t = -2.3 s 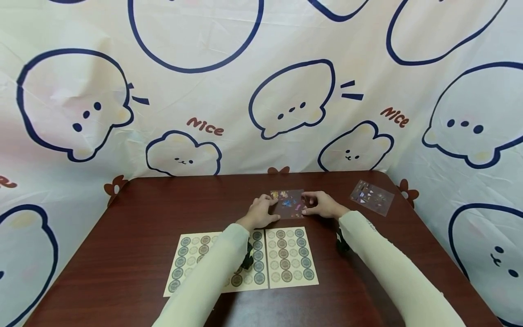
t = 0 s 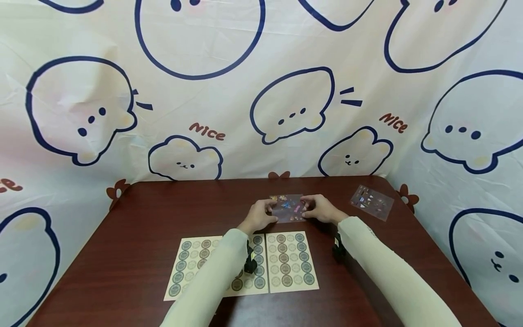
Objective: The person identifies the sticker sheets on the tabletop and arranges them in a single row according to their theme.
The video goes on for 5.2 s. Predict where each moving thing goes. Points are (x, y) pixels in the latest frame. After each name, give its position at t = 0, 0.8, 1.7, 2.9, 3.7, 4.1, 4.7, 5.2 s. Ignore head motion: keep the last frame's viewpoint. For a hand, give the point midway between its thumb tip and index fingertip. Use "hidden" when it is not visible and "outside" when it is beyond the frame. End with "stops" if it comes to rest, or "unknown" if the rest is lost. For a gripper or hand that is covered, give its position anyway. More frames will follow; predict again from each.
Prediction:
clear sticker sheet with colorful stickers: (288, 208) (287, 208) (288, 211) (294, 217) (300, 222) (306, 226) (317, 234) (324, 239)
left hand: (273, 209) (272, 207) (273, 209) (276, 217) (282, 222) (288, 227) (297, 233) (304, 241)
right hand: (296, 206) (295, 205) (297, 208) (303, 214) (309, 220) (316, 223) (327, 231) (334, 236)

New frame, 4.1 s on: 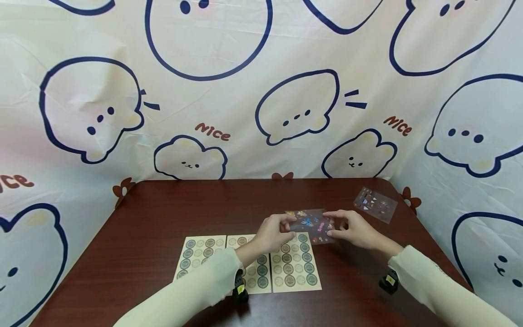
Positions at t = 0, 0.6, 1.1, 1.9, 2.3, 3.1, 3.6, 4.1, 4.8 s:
clear sticker sheet with colorful stickers: (310, 226) (321, 234) (328, 239) (334, 247) (336, 251) (334, 254) stops
left hand: (292, 227) (300, 234) (308, 241) (316, 249) (318, 253) (318, 257) (316, 259) (317, 259) (318, 249)
right hand: (319, 224) (330, 231) (337, 236) (345, 243) (347, 248) (345, 254) (344, 256) (345, 256) (348, 244)

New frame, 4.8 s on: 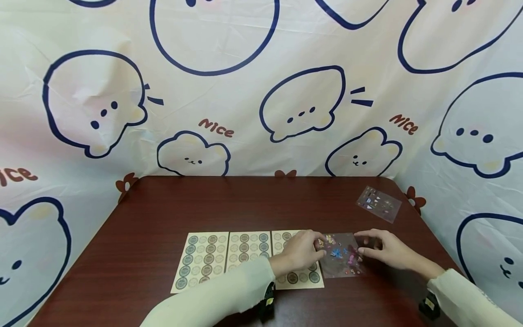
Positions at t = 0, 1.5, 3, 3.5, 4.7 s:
clear sticker sheet with small silvery stickers: (379, 204) (379, 203) (346, 209) (331, 210) (326, 211)
left hand: (321, 247) (321, 228) (314, 217) (316, 215) (311, 216)
right hand: (351, 243) (379, 213) (348, 214) (334, 216) (337, 214)

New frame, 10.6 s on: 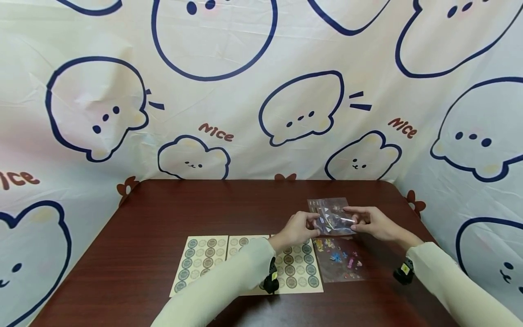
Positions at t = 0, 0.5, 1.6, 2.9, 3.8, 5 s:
clear sticker sheet with small silvery stickers: (332, 217) (336, 222) (347, 230) (367, 238) (377, 247) (383, 254)
left hand: (315, 223) (321, 228) (332, 239) (350, 247) (361, 255) (368, 260)
right hand: (342, 217) (346, 222) (359, 230) (380, 239) (388, 248) (396, 253)

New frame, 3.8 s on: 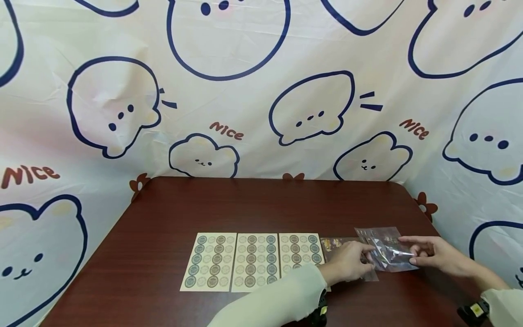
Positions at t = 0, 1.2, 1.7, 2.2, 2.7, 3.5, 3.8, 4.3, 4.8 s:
clear sticker sheet with small silvery stickers: (387, 249) (392, 256) (394, 257) (392, 257) (392, 259) (389, 259) (389, 260) (390, 260) hidden
left hand: (370, 256) (377, 261) (377, 263) (378, 264) (380, 267) stops
right hand: (398, 250) (406, 256) (406, 258) (406, 259) (405, 263) stops

